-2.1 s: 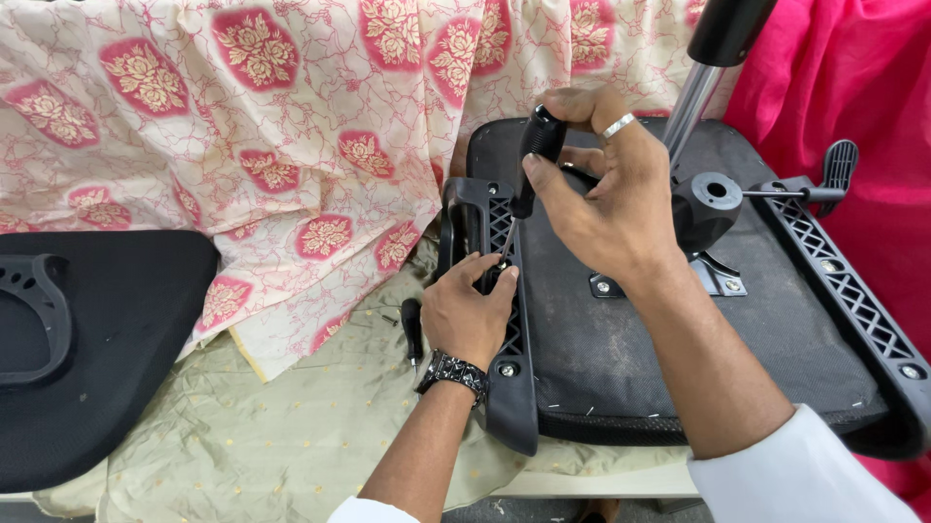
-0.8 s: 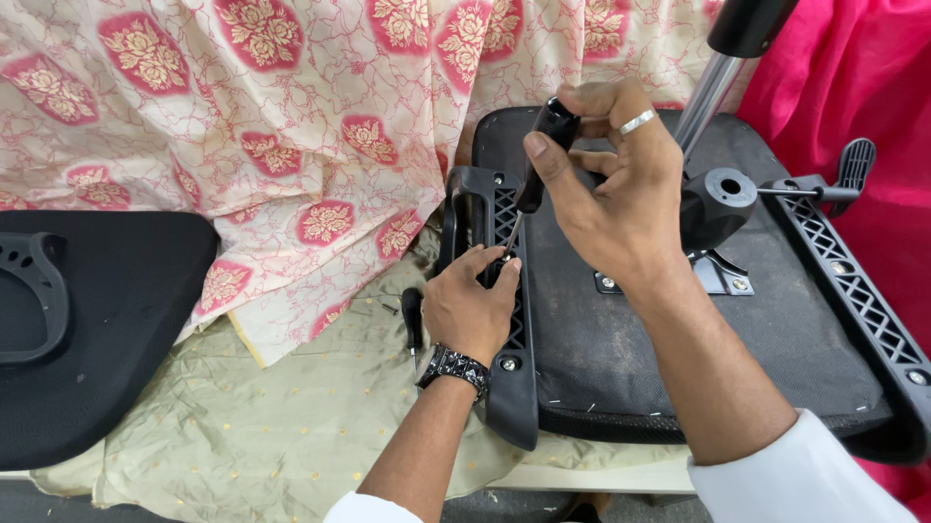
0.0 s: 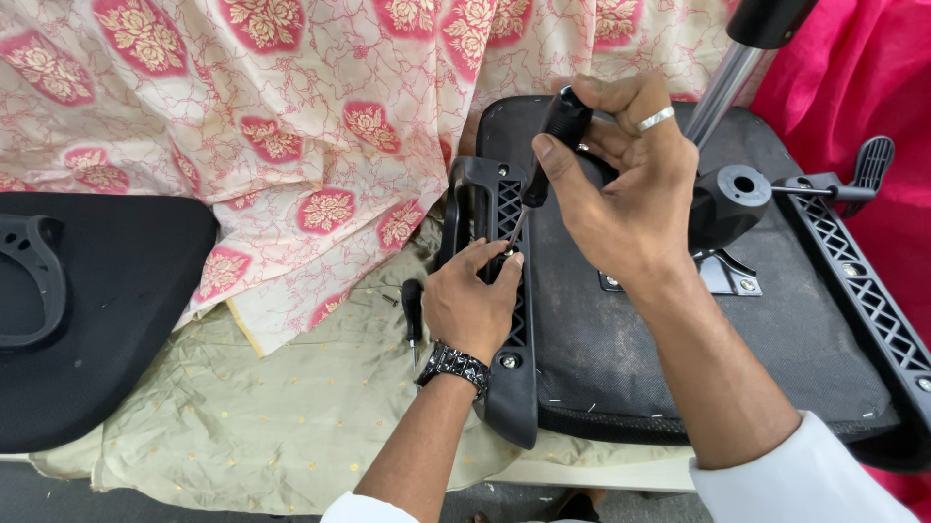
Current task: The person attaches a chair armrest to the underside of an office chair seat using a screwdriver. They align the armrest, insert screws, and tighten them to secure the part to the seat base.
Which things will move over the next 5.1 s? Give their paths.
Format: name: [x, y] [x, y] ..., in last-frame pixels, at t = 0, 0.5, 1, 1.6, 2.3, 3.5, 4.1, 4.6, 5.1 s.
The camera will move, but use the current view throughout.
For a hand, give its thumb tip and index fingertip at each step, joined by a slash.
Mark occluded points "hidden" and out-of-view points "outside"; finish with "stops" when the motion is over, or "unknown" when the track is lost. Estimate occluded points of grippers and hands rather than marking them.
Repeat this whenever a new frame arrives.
black-handled screwdriver: [544, 167] [545, 169] [539, 166] [532, 168] [532, 166] [533, 168] [519, 171] [524, 175] [521, 166]
right hand: [546, 145]/[589, 112] [528, 136]/[582, 101] [538, 144]/[580, 108] [527, 150]/[565, 110] [534, 142]/[566, 94] [532, 146]/[572, 111] [508, 149]/[553, 112] [501, 142]/[557, 110] [514, 139]/[552, 104]

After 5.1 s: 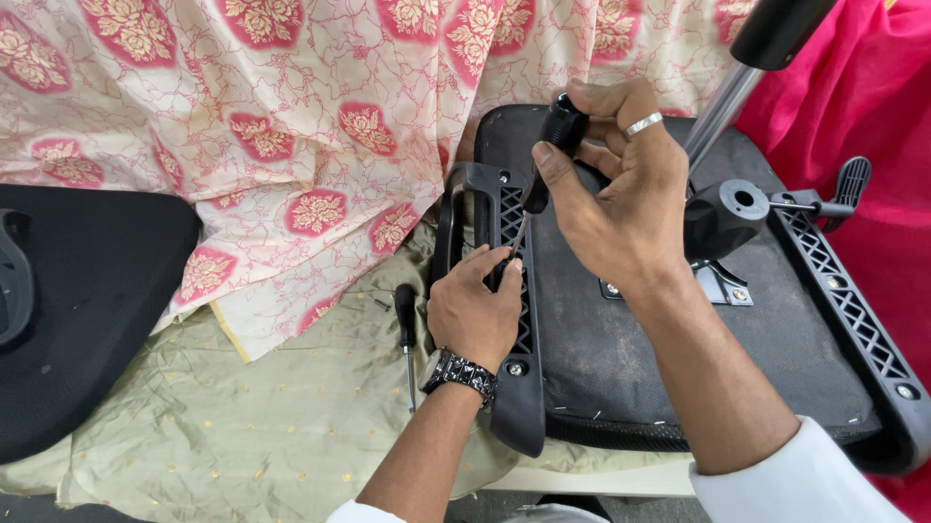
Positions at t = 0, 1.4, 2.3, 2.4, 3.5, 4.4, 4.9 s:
left hand: [515, 262]/[505, 247] [513, 262]/[501, 242] [513, 268]/[504, 249] [513, 266]/[504, 247] [512, 264]/[504, 246] [532, 278]/[527, 285] [534, 282]/[521, 276]
right hand: [538, 148]/[578, 115] [533, 152]/[581, 110] [514, 154]/[564, 117] [509, 155]/[564, 117] [540, 155]/[585, 120] [546, 151]/[593, 113] [548, 149]/[594, 109]

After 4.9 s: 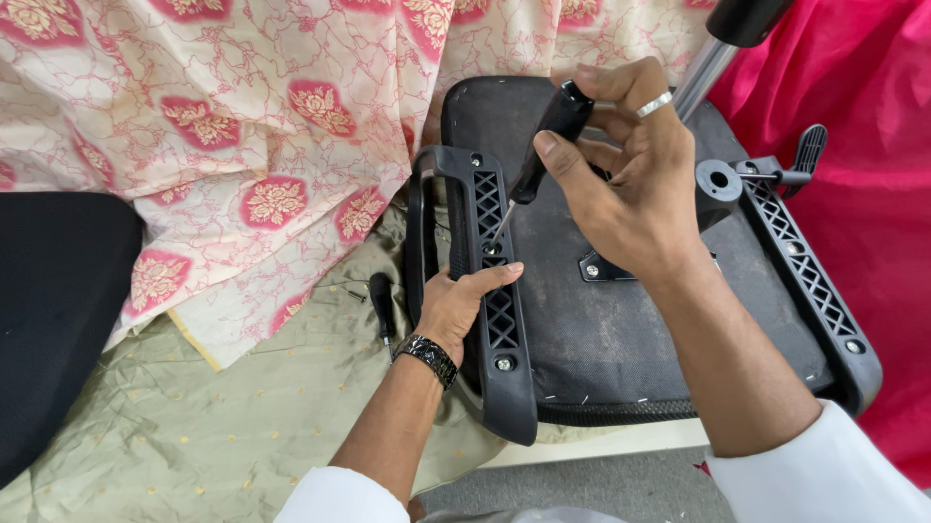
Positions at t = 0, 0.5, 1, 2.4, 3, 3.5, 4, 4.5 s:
black-handled screwdriver: [534, 167] [524, 156] [518, 158] [523, 155] [512, 161] [584, 208] [619, 302] [640, 321]
black office chair seat with armrests: [656, 250] [656, 250] [656, 250] [656, 250] [656, 250] [656, 250] [657, 246] [677, 257]
left hand: [517, 273]/[502, 266] [519, 271]/[502, 267] [518, 270]/[503, 265] [516, 268]/[506, 263] [513, 266]/[505, 264] [513, 266]/[497, 270] [513, 259]/[483, 265] [550, 314]/[456, 243]
right hand: [538, 141]/[587, 98] [524, 124]/[567, 80] [520, 126]/[563, 78] [522, 127]/[568, 75] [504, 116]/[559, 79] [579, 120]/[589, 83] [559, 274]/[573, 240] [579, 274]/[582, 256]

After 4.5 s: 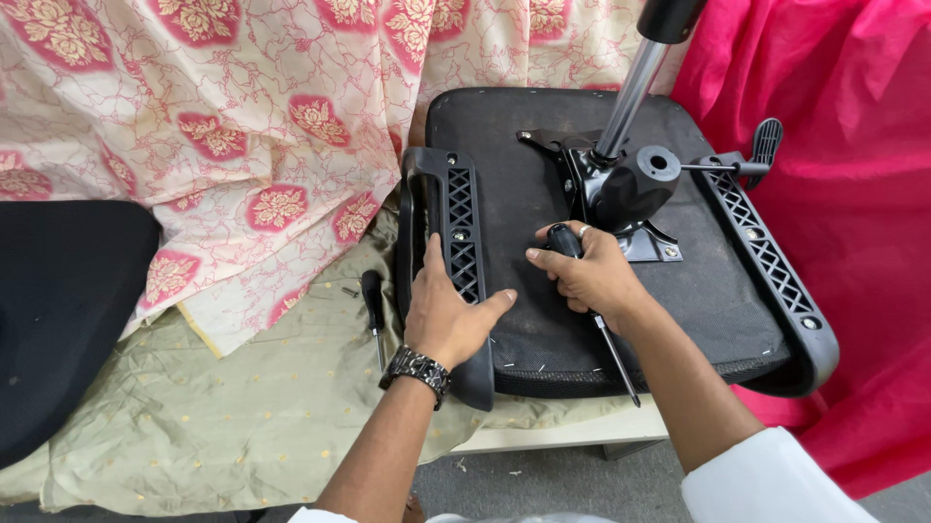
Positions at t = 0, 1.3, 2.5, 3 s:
black-handled screwdriver: [588, 298] [709, 377] [812, 370] [782, 363]
black office chair seat with armrests: [617, 238] [594, 249] [662, 259] [662, 259]
left hand: [507, 293]/[425, 232] [496, 297]/[427, 241] [630, 243]/[635, 329] [747, 287]/[682, 331]
right hand: [531, 255]/[537, 241] [650, 326]/[676, 324] [864, 233]/[782, 336] [778, 255]/[745, 308]

